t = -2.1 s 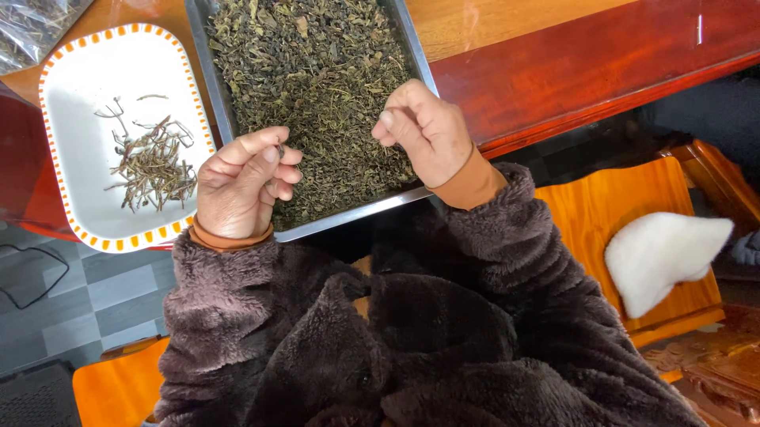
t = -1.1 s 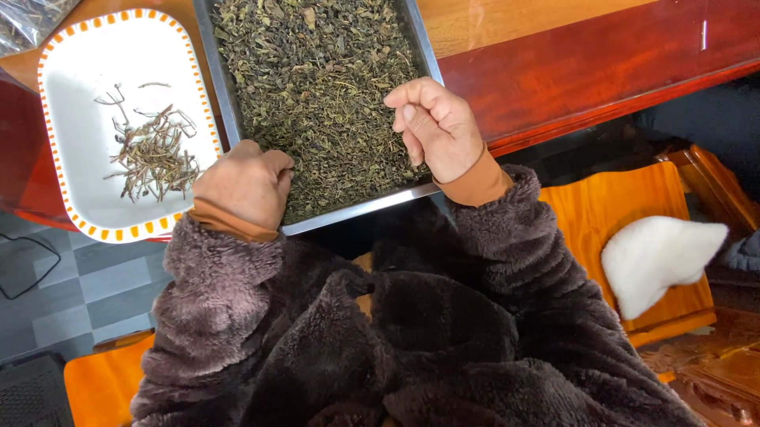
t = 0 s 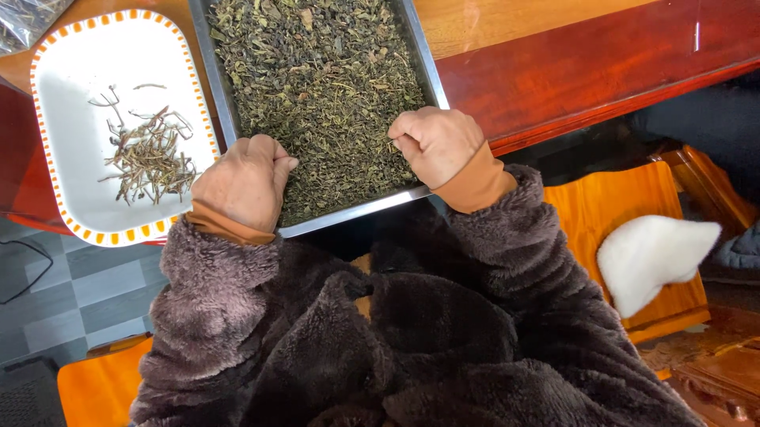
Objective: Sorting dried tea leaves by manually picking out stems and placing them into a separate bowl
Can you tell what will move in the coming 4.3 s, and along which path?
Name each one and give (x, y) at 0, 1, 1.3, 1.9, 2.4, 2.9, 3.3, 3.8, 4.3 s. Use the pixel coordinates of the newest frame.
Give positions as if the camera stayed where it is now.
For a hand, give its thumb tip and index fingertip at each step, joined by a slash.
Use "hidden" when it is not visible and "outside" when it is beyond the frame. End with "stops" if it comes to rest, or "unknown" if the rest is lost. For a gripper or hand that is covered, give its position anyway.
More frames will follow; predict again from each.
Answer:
small dark tea stem: hidden (277, 143) (259, 145) hidden hidden hidden hidden hidden hidden
left hand: (286, 158)/(276, 169) (290, 156)/(281, 161) (267, 148)/(278, 162) (267, 173)/(276, 161) (286, 167)/(280, 161) (285, 150)/(285, 146) (295, 151)/(286, 152) (292, 150)/(282, 163) (286, 147)/(285, 159)
right hand: (401, 133)/(393, 139) (400, 121)/(401, 115) (404, 109)/(390, 114) (391, 138)/(392, 150) (387, 133)/(386, 135) (396, 106)/(396, 121) (406, 101)/(403, 112) (384, 125)/(380, 129) (371, 151)/(369, 151)

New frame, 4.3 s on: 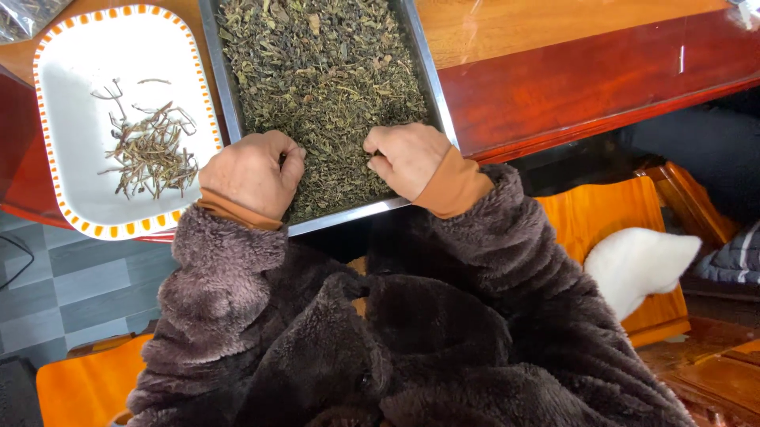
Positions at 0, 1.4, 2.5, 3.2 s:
left hand: (291, 148)/(288, 160) (327, 133)/(357, 126) (312, 127)/(375, 115) (326, 137)/(364, 130)
right hand: (374, 156)/(372, 156) (398, 99)/(383, 93) (349, 165)/(352, 161) (364, 154)/(358, 149)

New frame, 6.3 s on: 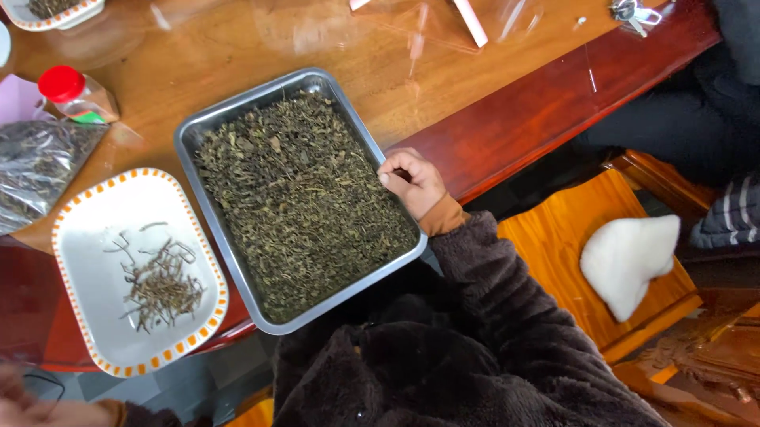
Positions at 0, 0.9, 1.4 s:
left hand: (10, 419)/(12, 402) (324, 265)/(312, 240) (313, 276)/(303, 260)

